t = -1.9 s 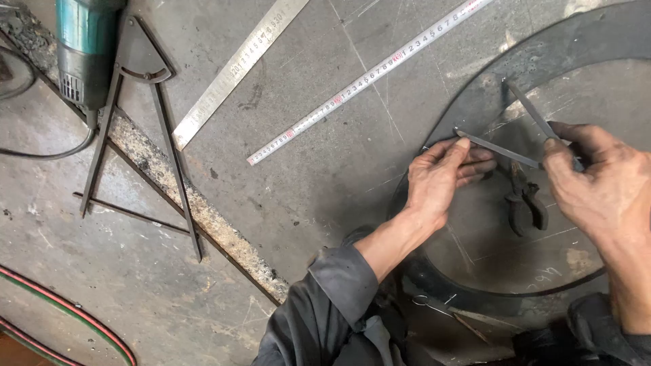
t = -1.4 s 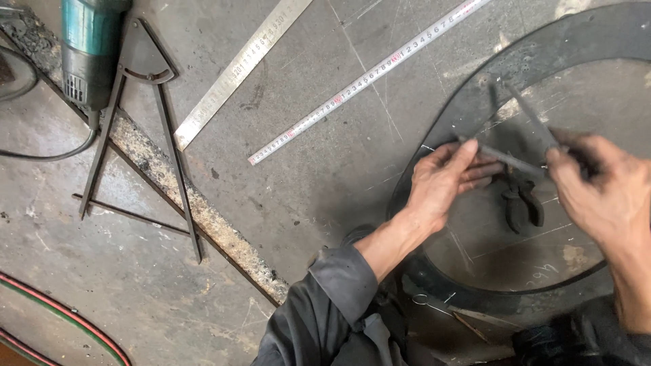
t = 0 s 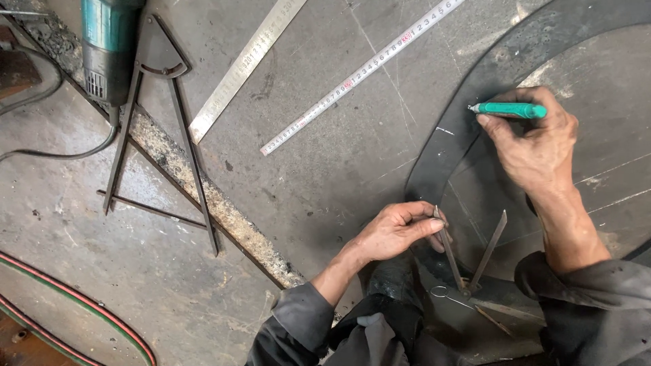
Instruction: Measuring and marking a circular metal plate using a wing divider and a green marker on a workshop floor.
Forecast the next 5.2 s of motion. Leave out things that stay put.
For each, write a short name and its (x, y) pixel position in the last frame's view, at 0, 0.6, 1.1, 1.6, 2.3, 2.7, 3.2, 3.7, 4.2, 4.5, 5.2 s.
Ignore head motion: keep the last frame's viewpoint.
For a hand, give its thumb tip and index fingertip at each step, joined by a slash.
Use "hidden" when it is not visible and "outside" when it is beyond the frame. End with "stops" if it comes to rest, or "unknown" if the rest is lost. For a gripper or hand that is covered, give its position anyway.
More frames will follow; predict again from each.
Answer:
small metal wing divider: (467, 259) (467, 259) (493, 191) (504, 163) (505, 161) (504, 160) (501, 161) (502, 161) (502, 161) (501, 161) (486, 295)
green marker pen: (511, 109) (507, 114) (590, 99) (590, 99) (590, 99) (590, 99) (590, 99) (590, 99) (590, 99) (590, 99) (605, 88)
left hand: (438, 223)/(445, 224) (438, 223)/(445, 224) (434, 180)/(443, 182) (451, 164)/(459, 169) (454, 164)/(465, 168) (454, 163)/(464, 167) (451, 163)/(460, 169) (452, 162)/(461, 168) (451, 162)/(461, 168) (455, 161)/(466, 171) (469, 268)/(473, 267)
right hand: (486, 118)/(502, 110) (482, 119)/(502, 114) (595, 138)/(608, 125) (518, 159)/(524, 148) (523, 152)/(533, 139) (520, 153)/(531, 144) (514, 154)/(524, 141) (516, 154)/(526, 141) (513, 154)/(524, 145) (516, 152)/(525, 136) (582, 100)/(577, 118)

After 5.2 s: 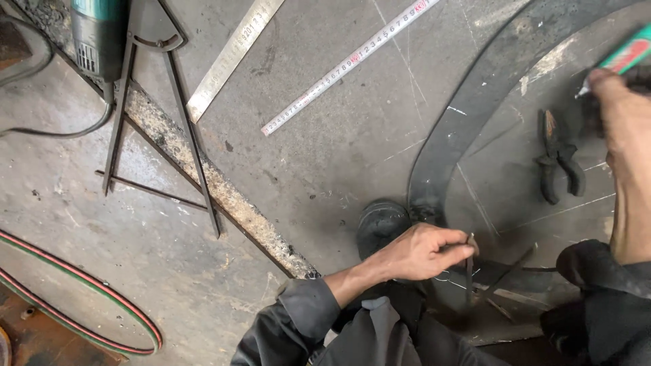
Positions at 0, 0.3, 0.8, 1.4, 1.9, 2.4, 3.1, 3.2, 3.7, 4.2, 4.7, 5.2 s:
small metal wing divider: (486, 280) (467, 285) (461, 280) (461, 279) (460, 277) (461, 278) (444, 273) (429, 259) (410, 246) (409, 245) stops
green marker pen: (623, 59) (583, 57) (539, 105) (484, 141) (483, 141) (481, 140) (539, 119) (524, 119) (515, 107) (507, 69) (490, 64) (508, 60)
left hand: (469, 252)/(474, 251) (469, 268)/(470, 260) (465, 269)/(454, 267) (464, 269)/(458, 269) (465, 269)/(458, 267) (466, 268)/(458, 267) (419, 233)/(431, 237) (396, 217)/(408, 223) (372, 202)/(386, 209) (374, 201)/(388, 209) (373, 196)/(386, 205) (374, 196)/(387, 205)
right hand: (597, 73)/(590, 93) (562, 113)/(575, 115) (517, 125)/(536, 121) (461, 143)/(476, 138) (462, 145)/(474, 136) (462, 144)/(473, 134) (538, 117)/(544, 105) (525, 120)/(516, 85) (487, 117)/(510, 112) (487, 84)/(518, 85) (488, 74)/(512, 67) (494, 78)/(524, 74)

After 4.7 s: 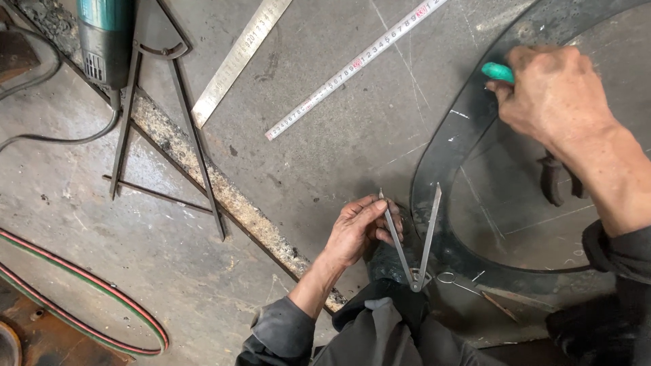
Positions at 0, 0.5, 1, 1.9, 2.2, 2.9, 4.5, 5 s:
small metal wing divider: (413, 247) (414, 247) (414, 248) (413, 251) (413, 251) (412, 251) (429, 227) (485, 170)
green marker pen: (498, 73) (516, 69) (505, 73) (496, 99) (464, 136) (466, 134) outside outside
dark metal ring plate: (498, 59) (498, 59) (498, 59) (498, 59) (498, 59) (498, 59) outside outside
left hand: (381, 202)/(393, 210) (381, 202)/(394, 211) (381, 202)/(395, 211) (381, 205)/(395, 213) (381, 205)/(396, 213) (380, 205)/(395, 213) (392, 194)/(402, 194) (451, 119)/(460, 129)
right hand: (496, 82)/(521, 75) (503, 86)/(533, 83) (502, 81)/(526, 79) (487, 102)/(507, 104) (454, 141)/(478, 135) (458, 141)/(479, 135) outside outside

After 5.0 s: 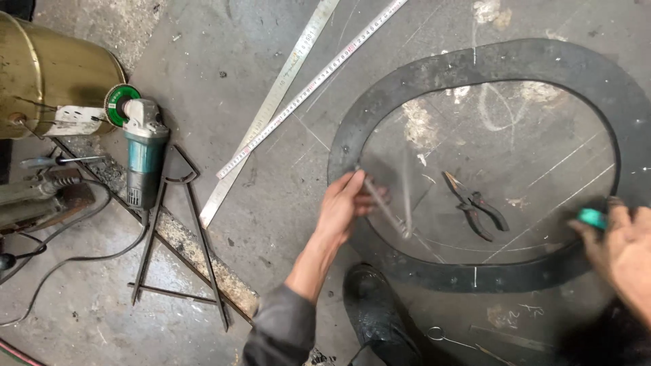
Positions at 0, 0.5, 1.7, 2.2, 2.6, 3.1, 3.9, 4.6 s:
small metal wing divider: (394, 203) (447, 136) (459, 114) (461, 113) (463, 114) (465, 113) (432, 133) (423, 126)
dark metal ring plate: (381, 98) (395, 98) stops
left hand: (358, 172)/(372, 179) (406, 108)/(421, 115) (423, 86)/(437, 91) (424, 87)/(438, 92) (426, 89)/(441, 97) (425, 89)/(440, 96) (390, 119)/(405, 120) (380, 117)/(396, 119)
right hand: (580, 231)/(611, 206) (453, 127)/(465, 117) (469, 104)/(479, 97) (471, 100)/(479, 92) (473, 101)/(481, 95) (472, 95)/(479, 91) (446, 126)/(452, 114) (434, 121)/(440, 112)

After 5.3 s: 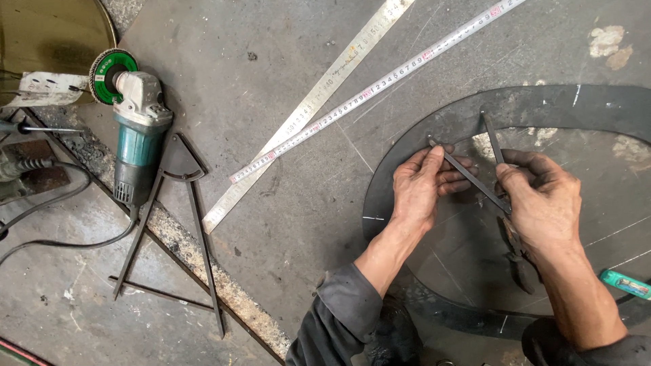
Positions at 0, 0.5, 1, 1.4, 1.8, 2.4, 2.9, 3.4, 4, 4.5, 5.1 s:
small metal wing divider: (484, 171) (485, 173) (493, 174) (466, 191) (465, 190) (465, 190) (466, 190) (472, 189) (438, 218) stops
left hand: (436, 148)/(453, 151) (439, 148)/(454, 152) (443, 154)/(459, 156) (417, 183)/(433, 187) (415, 184)/(429, 185) (412, 182)/(427, 183) (415, 183)/(432, 185) (420, 186)/(436, 187) (392, 225)/(408, 228) (393, 222)/(408, 226) (394, 220)/(408, 222)
right hand: (503, 167)/(505, 156) (504, 169)/(507, 159) (516, 170)/(519, 159) (486, 185)/(488, 172) (483, 185)/(483, 174) (480, 187)/(483, 176) (484, 186)/(488, 174) (491, 179)/(494, 170) (452, 213)/(456, 198) (454, 209)/(458, 193) (450, 211)/(452, 197)

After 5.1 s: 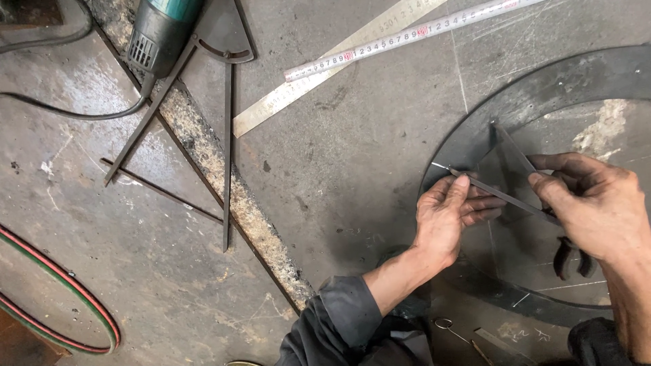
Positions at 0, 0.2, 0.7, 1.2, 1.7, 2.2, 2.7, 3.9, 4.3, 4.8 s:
small metal wing divider: (519, 183) (517, 183) (517, 182) (514, 182) (515, 161) (509, 141) (500, 136) (502, 137) (492, 142) (511, 141)
left hand: (462, 178)/(477, 183) (462, 178)/(476, 185) (461, 179)/(474, 188) (461, 178)/(475, 187) (511, 283)/(506, 285) (487, 280)/(478, 270) (460, 188)/(441, 173) (457, 185)/(411, 148) (451, 186)/(414, 146) (451, 187)/(421, 144)
right hand: (537, 181)/(539, 165) (537, 181)/(542, 167) (535, 179)/(539, 169) (532, 177)/(536, 167) (536, 159)/(545, 141) (525, 138)/(539, 116) (513, 143)/(523, 116) (510, 131)/(516, 105) (513, 144)/(518, 122) (532, 141)/(535, 117)

